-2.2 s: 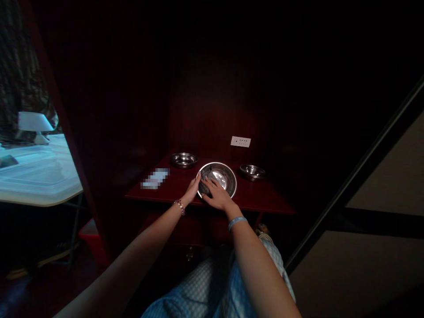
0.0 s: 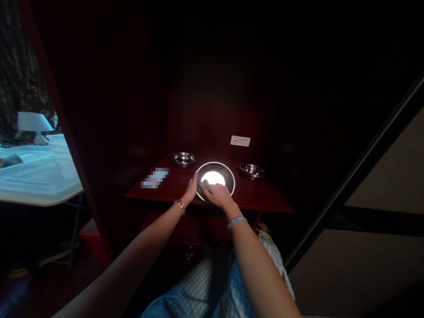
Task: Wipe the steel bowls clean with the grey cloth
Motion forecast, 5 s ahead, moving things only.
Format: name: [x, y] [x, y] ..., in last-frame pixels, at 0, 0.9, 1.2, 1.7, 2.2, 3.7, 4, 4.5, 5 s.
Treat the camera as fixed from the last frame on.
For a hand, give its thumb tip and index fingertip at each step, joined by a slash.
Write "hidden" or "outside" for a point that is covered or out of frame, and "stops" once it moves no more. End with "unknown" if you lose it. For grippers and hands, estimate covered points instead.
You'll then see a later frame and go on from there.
grey cloth: [204, 186] [219, 184] [222, 180] [222, 176] [222, 174] [205, 179] [203, 182] [203, 181] [202, 189]
right hand: [202, 187]/[203, 188] [213, 187]/[216, 188] [216, 186]/[217, 187] [211, 191]/[215, 180] [210, 191]/[213, 179] [202, 193]/[199, 186] [210, 182]/[206, 180] [202, 190]/[208, 175] [196, 196]/[198, 181]

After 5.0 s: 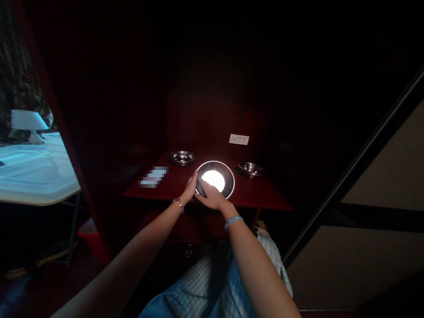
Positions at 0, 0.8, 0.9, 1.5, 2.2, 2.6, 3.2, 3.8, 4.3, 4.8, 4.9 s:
grey cloth: [201, 187] [205, 191] [206, 191] [214, 187] [214, 192] [214, 192] [226, 180] [225, 175] [223, 172] stops
right hand: [195, 194]/[197, 179] [205, 194]/[204, 194] [206, 194]/[205, 194] [206, 184]/[213, 192] [211, 196]/[211, 194] [209, 197]/[212, 195] [218, 192]/[216, 193] [220, 188]/[220, 186] [220, 184]/[221, 178] [218, 176]/[219, 171] [220, 174]/[219, 171]

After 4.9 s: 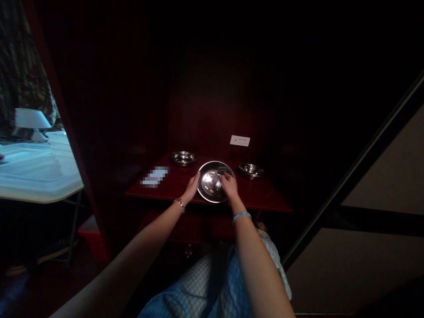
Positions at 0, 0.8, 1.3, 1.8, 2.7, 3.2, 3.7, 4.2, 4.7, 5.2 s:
grey cloth: [225, 172] [226, 173] [230, 175] [229, 173] [209, 181] [206, 182] [203, 180] [202, 184] [205, 192] [201, 190]
right hand: [221, 175]/[220, 172] [226, 175]/[221, 175] [222, 178]/[222, 172] [217, 178]/[218, 172] [205, 181]/[203, 186] [198, 186]/[200, 193] [199, 189]/[199, 184] [203, 193]/[199, 180] [212, 197]/[203, 190] [201, 196]/[203, 189]

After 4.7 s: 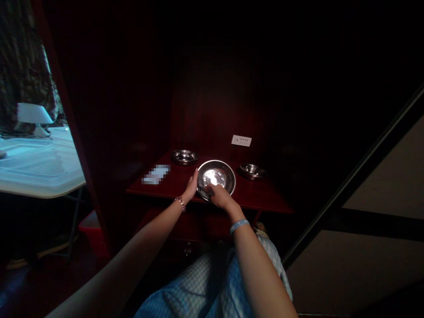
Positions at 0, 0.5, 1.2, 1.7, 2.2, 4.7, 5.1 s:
grey cloth: [206, 191] [202, 189] [218, 190] [228, 182] [227, 177] [219, 176] [227, 179]
right hand: [213, 196]/[204, 189] [202, 195]/[204, 188] [212, 189]/[216, 195] [220, 189]/[222, 191] [222, 180]/[218, 179] [204, 190]/[209, 181] [213, 191]/[219, 183]

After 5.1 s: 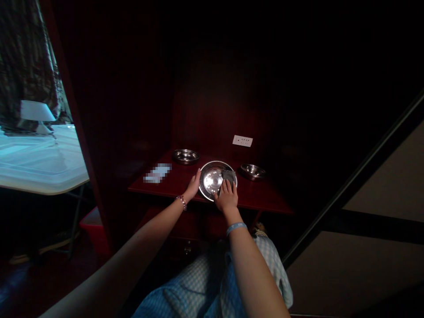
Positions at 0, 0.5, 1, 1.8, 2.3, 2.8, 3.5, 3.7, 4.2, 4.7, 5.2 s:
grey cloth: [228, 178] [229, 181] [228, 185] [211, 190] [206, 189] [202, 186] [204, 181] [204, 180] [206, 178] [205, 179] [210, 175]
right hand: [214, 191]/[220, 183] [219, 188]/[222, 181] [215, 190]/[220, 187] [206, 195]/[206, 190] [199, 191]/[203, 186] [200, 179]/[194, 176] [204, 184]/[200, 178] [205, 185]/[201, 180] [205, 183]/[203, 174] [210, 179]/[205, 171] [210, 182]/[206, 172]

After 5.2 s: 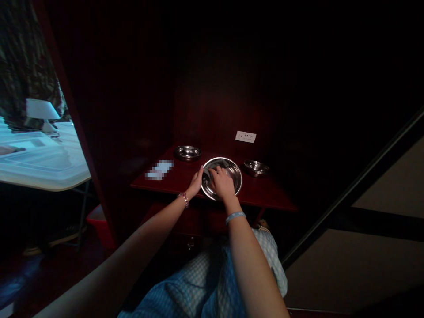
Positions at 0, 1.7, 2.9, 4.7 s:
grey cloth: [213, 171] [230, 180] [217, 190] [210, 180]
right hand: [213, 179]/[209, 169] [223, 187]/[225, 187] [214, 196]/[209, 191] [197, 193]/[202, 176]

